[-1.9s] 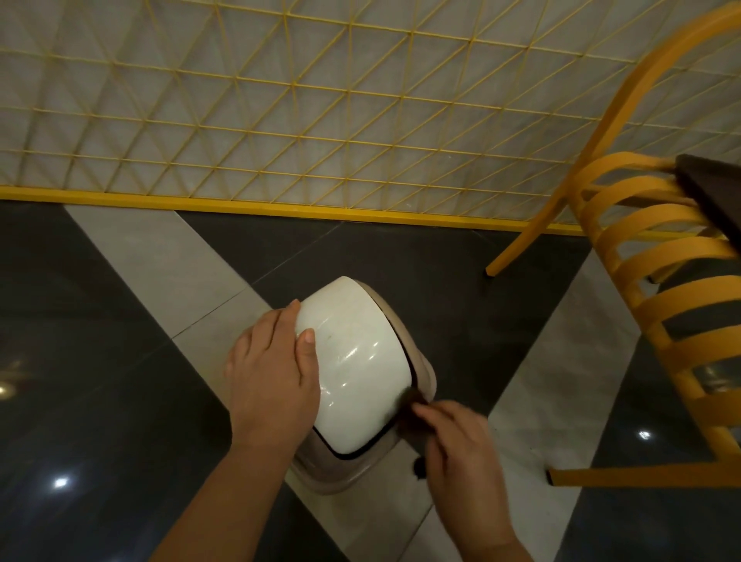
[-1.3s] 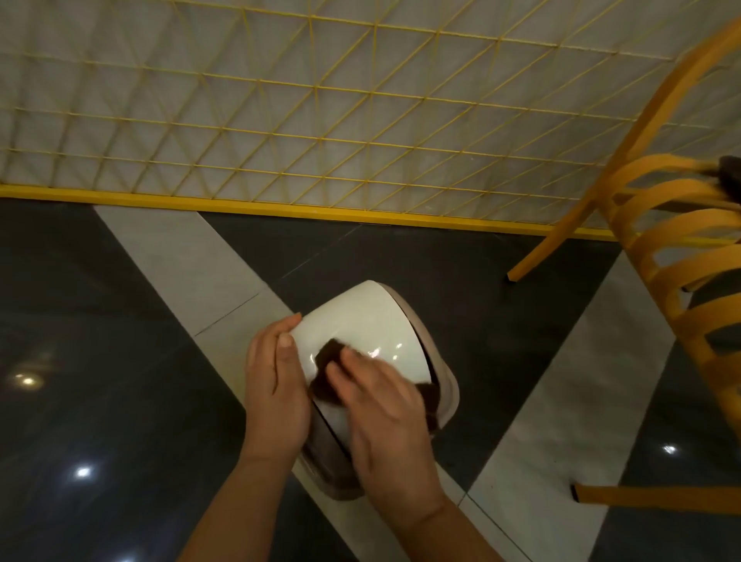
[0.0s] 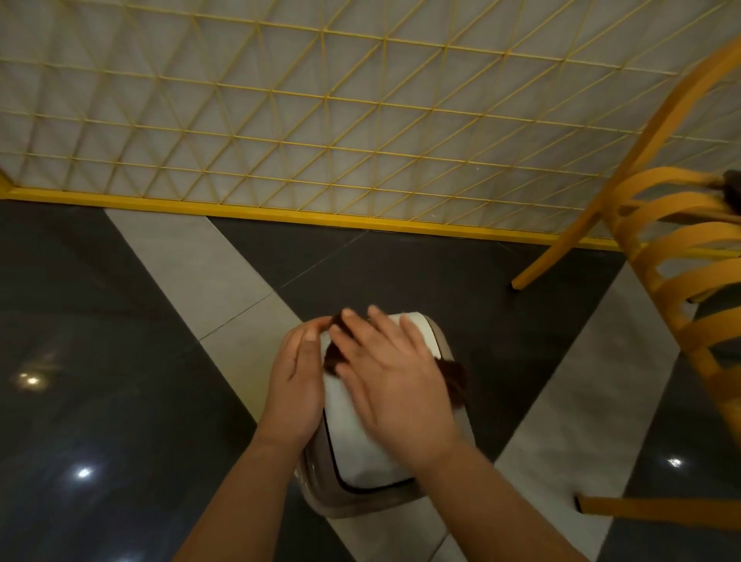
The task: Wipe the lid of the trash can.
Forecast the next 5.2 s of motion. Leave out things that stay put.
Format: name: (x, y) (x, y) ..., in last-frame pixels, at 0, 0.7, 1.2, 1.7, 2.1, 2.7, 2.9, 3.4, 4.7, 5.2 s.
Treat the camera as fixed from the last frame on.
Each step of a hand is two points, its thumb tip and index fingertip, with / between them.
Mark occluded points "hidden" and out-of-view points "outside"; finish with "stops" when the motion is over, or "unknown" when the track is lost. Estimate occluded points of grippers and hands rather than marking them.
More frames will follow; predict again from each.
small beige trash can with white swing lid: (382, 415) (383, 416) (388, 414) (387, 413) (399, 411) (380, 412) (381, 411) (365, 425) (392, 420) (393, 421)
dark brown rag: (388, 365) (395, 307) (468, 366) (416, 353) (476, 368) (435, 325) (429, 332) (431, 398) (411, 486) (420, 475)
left hand: (309, 326)/(338, 314) (311, 332)/(331, 315) (314, 335)/(338, 323) (312, 338)/(334, 326) (315, 353)/(335, 337) (325, 367)/(313, 338) (357, 331)/(367, 297) (323, 350)/(324, 325) (360, 359)/(374, 342) (367, 370)/(374, 354)
right hand: (342, 359)/(336, 329) (397, 303)/(390, 294) (471, 369)/(461, 348) (408, 383)/(421, 334) (477, 377)/(483, 353) (442, 338)/(442, 312) (429, 340)/(438, 312) (432, 421)/(419, 395) (388, 509)/(374, 479) (406, 500)/(398, 447)

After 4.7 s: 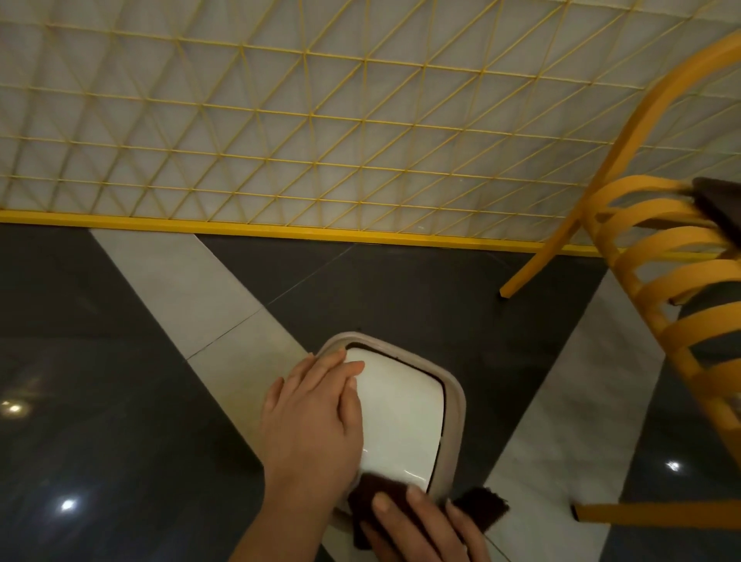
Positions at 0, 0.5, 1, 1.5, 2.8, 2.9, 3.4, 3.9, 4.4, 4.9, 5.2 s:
small beige trash can with white swing lid: (380, 433) (381, 434) (370, 433) (367, 433) (368, 439) (374, 441) (372, 440) (378, 448) (368, 443) (361, 454) (364, 447)
dark brown rag: (399, 501) (409, 489) (441, 394) (389, 426) (420, 397) (428, 440) (450, 473) (486, 433) (405, 342) (340, 346) (377, 361)
left hand: (346, 372)/(361, 355) (352, 384)/(361, 367) (346, 376)/(359, 358) (343, 374)/(358, 354) (321, 379)/(305, 340) (331, 375)/(320, 335) (352, 361)/(352, 318) (358, 365)/(363, 333) (373, 491)/(291, 410) (355, 475)/(290, 363) (360, 475)/(308, 356)
right hand: (377, 525)/(363, 495) (395, 515)/(386, 461) (442, 415)/(429, 378) (397, 466)/(385, 411) (421, 411)/(419, 378) (430, 463)/(420, 426) (477, 457)/(459, 433) (518, 382)/(495, 351) (415, 349)/(400, 329) (341, 361)/(327, 343) (333, 388)/(316, 360)

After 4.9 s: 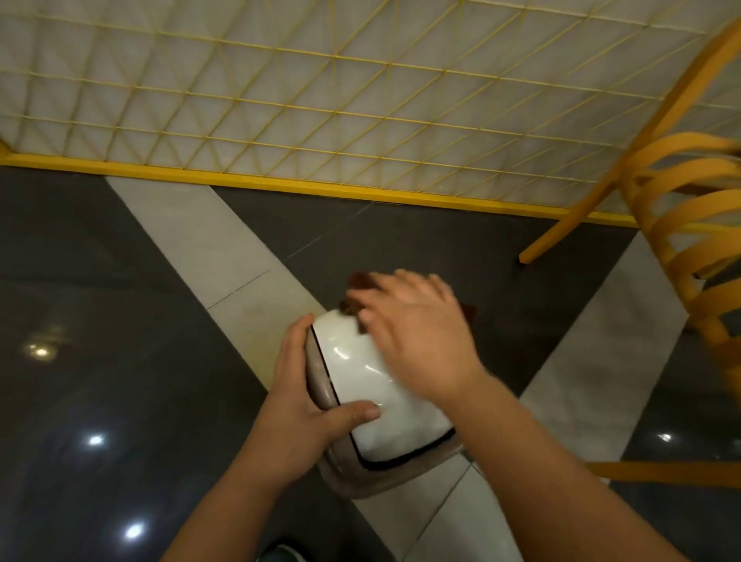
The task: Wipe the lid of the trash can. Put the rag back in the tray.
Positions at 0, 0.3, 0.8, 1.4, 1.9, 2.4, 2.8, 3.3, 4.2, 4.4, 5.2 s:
small beige trash can with white swing lid: (388, 396) (391, 389) (402, 387) (405, 391) (402, 392) (402, 348) (406, 336) stops
dark brown rag: (368, 295) (406, 310) (474, 315) (498, 385) (499, 417) (479, 423) (479, 418) (384, 415) (480, 461) (542, 434) hidden
left hand: (383, 415)/(318, 309) (387, 415)/(337, 303) (386, 394)/(350, 301) (322, 386)/(311, 343) (316, 388)/(328, 370) (324, 354)/(331, 341) (322, 341)/(334, 327) (322, 341)/(336, 328) (314, 333)/(320, 320) (267, 345)/(246, 341) unknown
right hand: (369, 309)/(354, 292) (363, 334)/(345, 307) (474, 308)/(449, 316) (508, 378)/(498, 363) (498, 421)/(495, 393) (490, 385)/(494, 363) (474, 410)/(486, 392) (357, 424)/(371, 391) (493, 406)/(492, 392) (566, 409)/(570, 369) unknown

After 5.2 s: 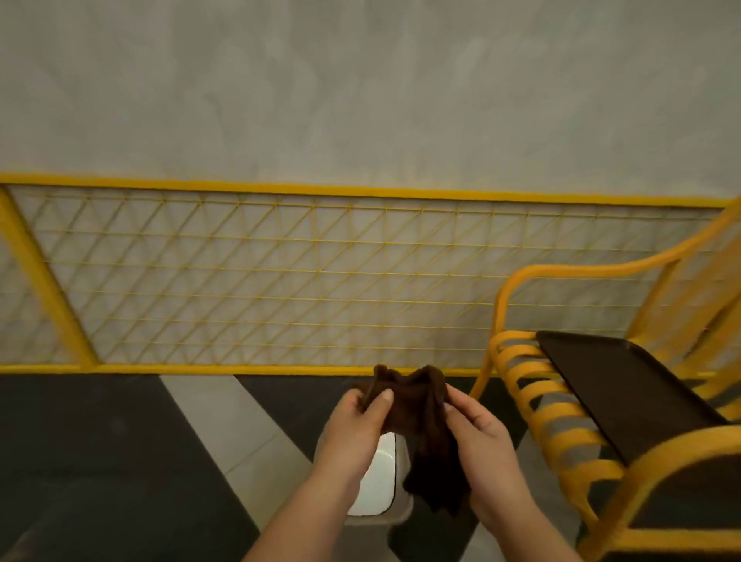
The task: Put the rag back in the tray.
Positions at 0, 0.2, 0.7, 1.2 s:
dark brown rag: (423, 423) (438, 425) (456, 422) (544, 374)
left hand: (396, 385)/(390, 389) (419, 388)/(386, 401) (433, 393)/(433, 390) (516, 358)/(520, 343)
right hand: (441, 405)/(426, 386) (437, 408)/(432, 388) (462, 403)/(456, 397) (562, 368)/(552, 353)

